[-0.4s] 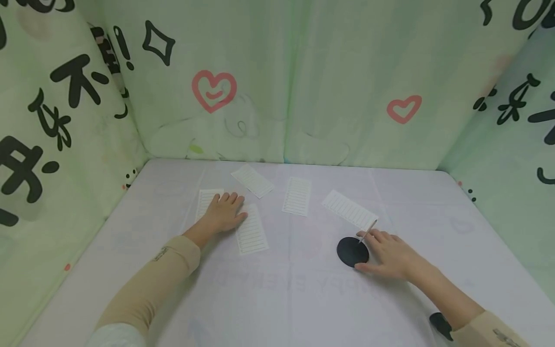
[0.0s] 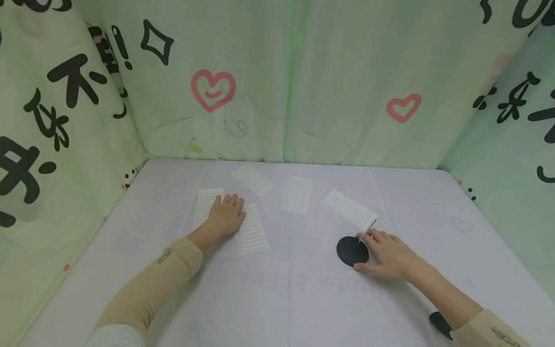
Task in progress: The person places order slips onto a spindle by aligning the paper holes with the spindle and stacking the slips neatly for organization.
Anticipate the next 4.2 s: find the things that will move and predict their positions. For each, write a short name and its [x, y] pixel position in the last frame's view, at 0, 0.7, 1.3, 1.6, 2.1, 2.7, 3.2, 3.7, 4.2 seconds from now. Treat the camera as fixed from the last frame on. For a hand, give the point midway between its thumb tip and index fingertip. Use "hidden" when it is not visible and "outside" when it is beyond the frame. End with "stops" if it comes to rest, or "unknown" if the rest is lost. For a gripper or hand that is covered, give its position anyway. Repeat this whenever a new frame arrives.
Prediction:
white lined order slip: [252, 231] [252, 231] [252, 231] [252, 231] [254, 230] [253, 230] [253, 231] [249, 227] [262, 219]

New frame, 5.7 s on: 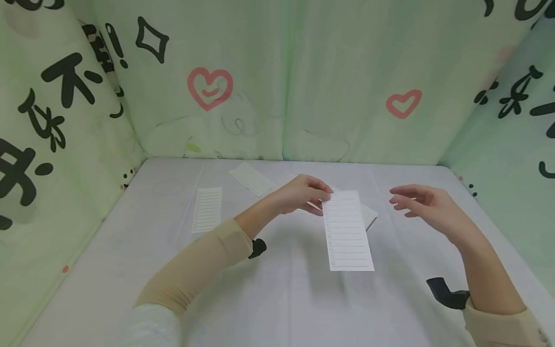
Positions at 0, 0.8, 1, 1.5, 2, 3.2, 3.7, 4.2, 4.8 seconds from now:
white lined order slip: [348, 230] [367, 253] [370, 248] [360, 236] [354, 239] [349, 238] [347, 237] [347, 238] [338, 256]
left hand: [338, 196] [365, 211] [362, 215] [349, 238] [339, 242] [335, 241] [335, 241] [335, 243] [325, 254]
right hand: [397, 196] [388, 211] [389, 208] [389, 202] [386, 210] [379, 212] [376, 213] [375, 216] [368, 237]

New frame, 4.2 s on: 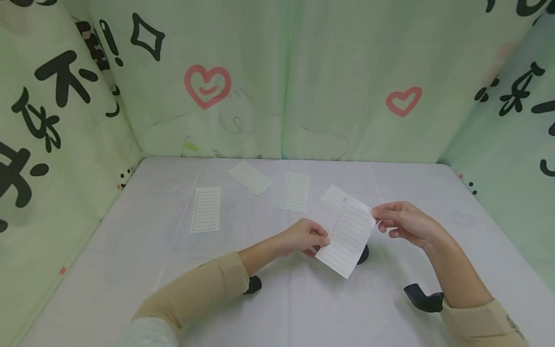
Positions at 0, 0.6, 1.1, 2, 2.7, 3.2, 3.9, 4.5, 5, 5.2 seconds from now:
white lined order slip: [346, 237] [333, 257] [331, 260] [332, 263] [329, 265] [326, 265] stops
left hand: [334, 243] [324, 254] [321, 257] [318, 259] [311, 249] [268, 211] [222, 184] [212, 187] stops
right hand: [374, 215] [368, 236] [366, 243] stops

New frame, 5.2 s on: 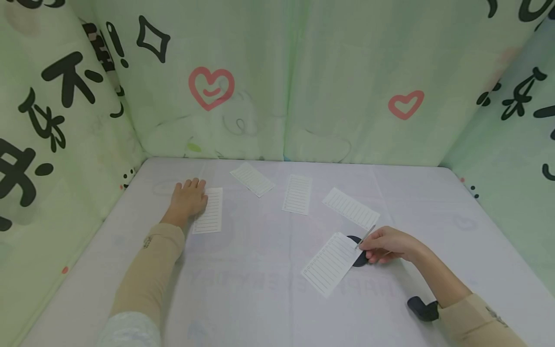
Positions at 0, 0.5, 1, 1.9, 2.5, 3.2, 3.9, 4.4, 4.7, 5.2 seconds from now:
white lined order slip: [331, 264] [331, 264] [331, 264] [321, 280] stops
white lined order slip: [210, 211] [211, 212] [224, 211] [265, 216] [306, 222] [348, 237] [347, 240] [346, 242] stops
left hand: [214, 188] [218, 190] [231, 187] [273, 190] [314, 192] [358, 203] [350, 222] [334, 249] stops
right hand: [365, 248] [364, 248] [365, 248] [368, 243] [390, 207] [387, 210] [382, 214] [381, 219] [379, 221] [380, 223]

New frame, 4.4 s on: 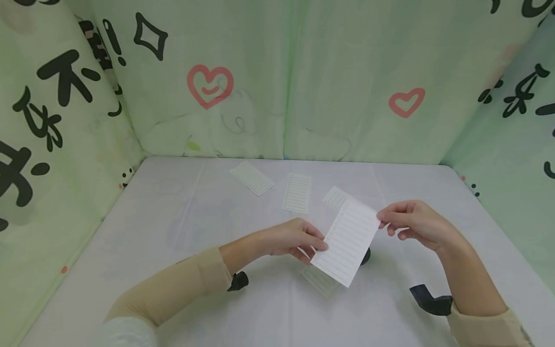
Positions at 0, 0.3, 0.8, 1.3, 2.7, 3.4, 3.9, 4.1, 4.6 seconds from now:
white lined order slip: [346, 242] [344, 243] [344, 245] [347, 244] [349, 243] [337, 254] [334, 260] stops
left hand: [334, 248] [331, 249] [330, 250] [333, 248] [335, 247] [323, 257] [321, 262] stops
right hand: [382, 218] [379, 220] [380, 223] [383, 223] [382, 221] [370, 236] [366, 245] stops

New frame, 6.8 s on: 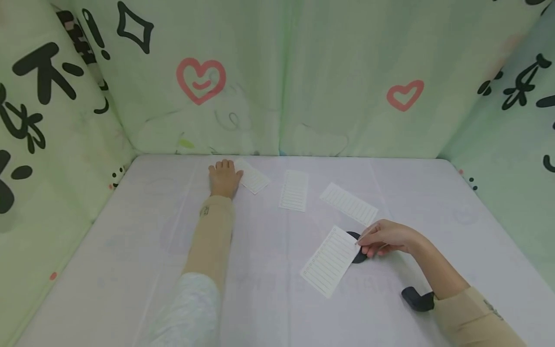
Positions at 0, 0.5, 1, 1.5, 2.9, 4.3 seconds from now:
white lined order slip: [252, 177] [252, 177] [252, 178] [253, 178] [253, 175] [263, 180]
left hand: [244, 167] [244, 170] [245, 170] [246, 170] [250, 165] [256, 162]

